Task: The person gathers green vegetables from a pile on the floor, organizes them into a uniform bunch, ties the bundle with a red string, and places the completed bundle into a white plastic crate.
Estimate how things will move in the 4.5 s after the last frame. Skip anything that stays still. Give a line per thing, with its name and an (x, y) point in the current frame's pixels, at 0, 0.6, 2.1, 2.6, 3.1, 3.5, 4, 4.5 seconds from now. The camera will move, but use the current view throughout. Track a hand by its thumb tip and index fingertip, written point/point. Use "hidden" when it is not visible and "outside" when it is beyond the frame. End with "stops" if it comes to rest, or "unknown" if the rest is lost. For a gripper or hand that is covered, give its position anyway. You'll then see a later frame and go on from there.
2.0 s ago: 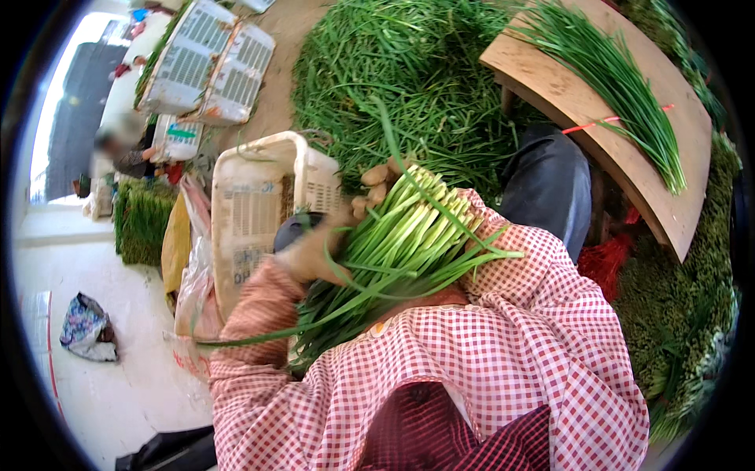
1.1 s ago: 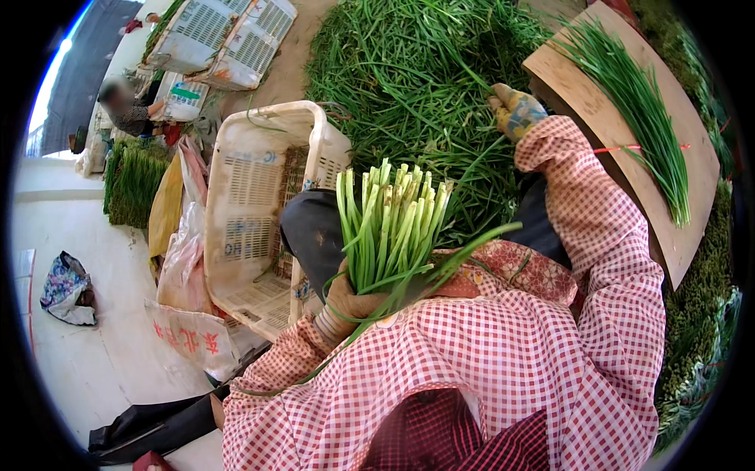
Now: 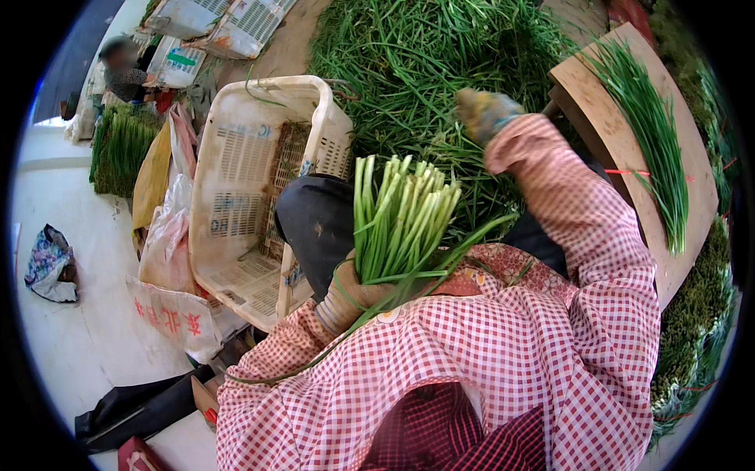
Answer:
large bunch of trimmed green chives: (395, 233) (366, 235) (458, 228) (502, 9) (429, 34) (399, 98) (668, 44) (560, 18)
left hand: (365, 245)/(388, 235) (373, 279)/(373, 235) (471, 250)/(476, 162) (390, 217)/(392, 205) (356, 72)/(482, 40) (383, 116)/(442, 89) (660, 116)/(647, 59) (582, 34)/(582, 31)
right hand: (469, 120)/(467, 112) (446, 155)/(410, 160) (511, 132)/(510, 75) unknown

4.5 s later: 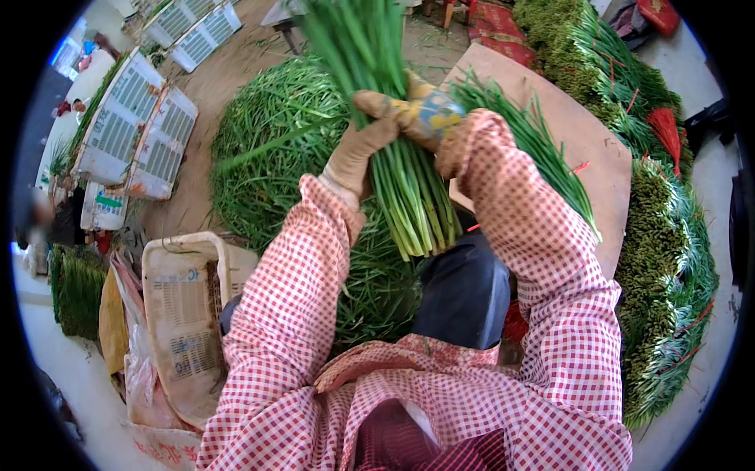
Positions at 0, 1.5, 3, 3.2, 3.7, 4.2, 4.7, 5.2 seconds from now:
large bunch of trimmed green chives: (383, 106) (213, 259) (233, 228) (251, 202) (245, 178) (250, 176) (425, 248) (432, 266)
left hand: (392, 127)/(409, 108) (232, 267)/(240, 229) (251, 236)/(262, 216) (268, 224)/(284, 203) (262, 199)/(279, 178) (271, 200)/(289, 183) (281, 251)/(288, 248) (370, 247)/(358, 231)
right hand: (364, 104)/(378, 91) (304, 276)/(312, 268) (313, 304)/(322, 221) (330, 286)/(340, 207) (331, 265)/(335, 184) (345, 260)/(345, 190) (518, 311)/(513, 264) (514, 306)/(512, 265)

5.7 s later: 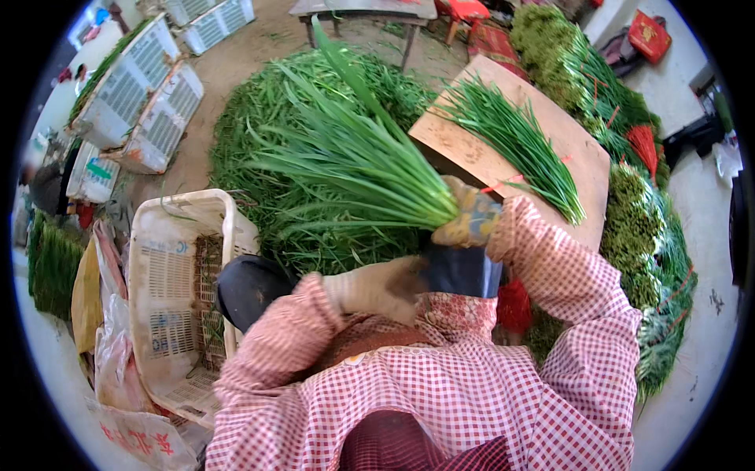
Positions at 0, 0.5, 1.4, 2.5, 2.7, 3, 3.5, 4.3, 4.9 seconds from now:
large bunch of trimmed green chives: (372, 171) (344, 223) (363, 214) (518, 133) (524, 144) (522, 136) (520, 131) (510, 128) (522, 145)
left hand: (412, 309)/(427, 263) (280, 220)/(313, 183) (404, 326)/(431, 279) (429, 31)/(436, 42) (468, 45)/(445, 34) (540, 215)/(579, 193) (535, 204)/(557, 175) (544, 207)/(559, 169) (501, 242)/(508, 226)
right hand: (438, 236)/(439, 190) (455, 291)/(435, 234) (498, 198)/(481, 131) (557, 210)/(567, 183) (553, 214)/(562, 186) (546, 227)/(561, 195) (558, 226)/(574, 189) (544, 215)/(568, 174) (549, 202)/(561, 165)

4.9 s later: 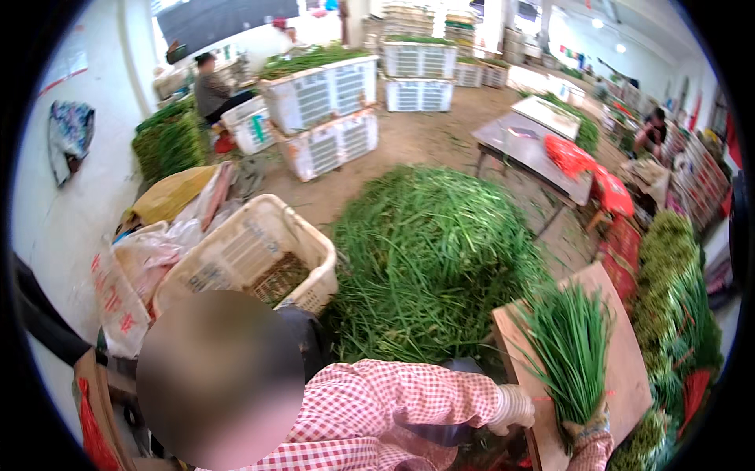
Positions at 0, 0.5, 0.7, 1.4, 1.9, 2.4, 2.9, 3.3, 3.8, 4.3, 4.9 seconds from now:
large bunch of trimmed green chives: (574, 359) (568, 357) (559, 342) stops
handful of untrimmed green chives: (259, 311) (259, 311) (259, 311) (291, 311) (311, 319) (321, 320) (320, 318) (316, 317) (294, 306) (298, 315) (308, 296)
left hand: (501, 430)/(517, 421) (330, 372)/(334, 363) (244, 333)/(244, 328) (288, 324)/(284, 310) (303, 311)/(290, 292) (311, 327)/(296, 310) (312, 327)/(306, 313) (305, 318)/(290, 312) (296, 314)/(287, 312) (304, 319)/(304, 312) (306, 340)/(304, 328)
right hand: (569, 417)/(602, 389) (566, 417)/(608, 387) (617, 375)/(642, 346) (314, 278)/(315, 268) (312, 286)/(312, 275) (313, 285)/(314, 275) (311, 284)/(311, 275) (318, 279)/(315, 269) (280, 286)/(298, 266) (278, 278)/(287, 262) (288, 253)/(288, 245)

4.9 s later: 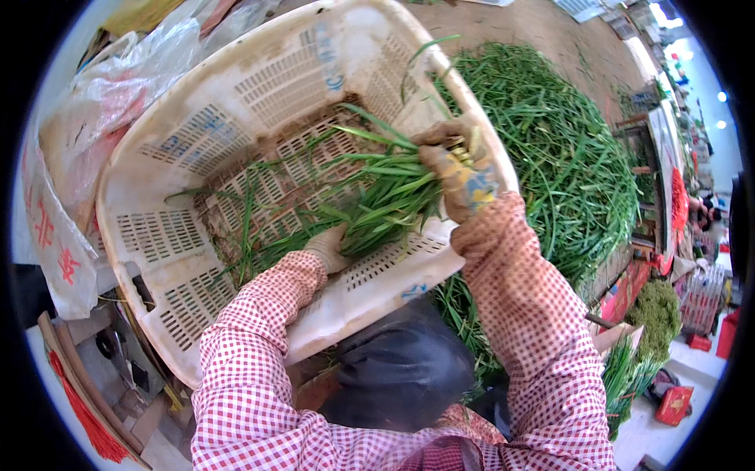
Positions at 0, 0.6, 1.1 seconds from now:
handful of untrimmed green chives: (387, 198) (640, 249) (581, 385)
left hand: (356, 258)/(351, 229) (461, 283)/(462, 263) (589, 312)/(616, 301)
right hand: (425, 155)/(429, 138) (699, 300)/(700, 294) (571, 428)/(583, 434)

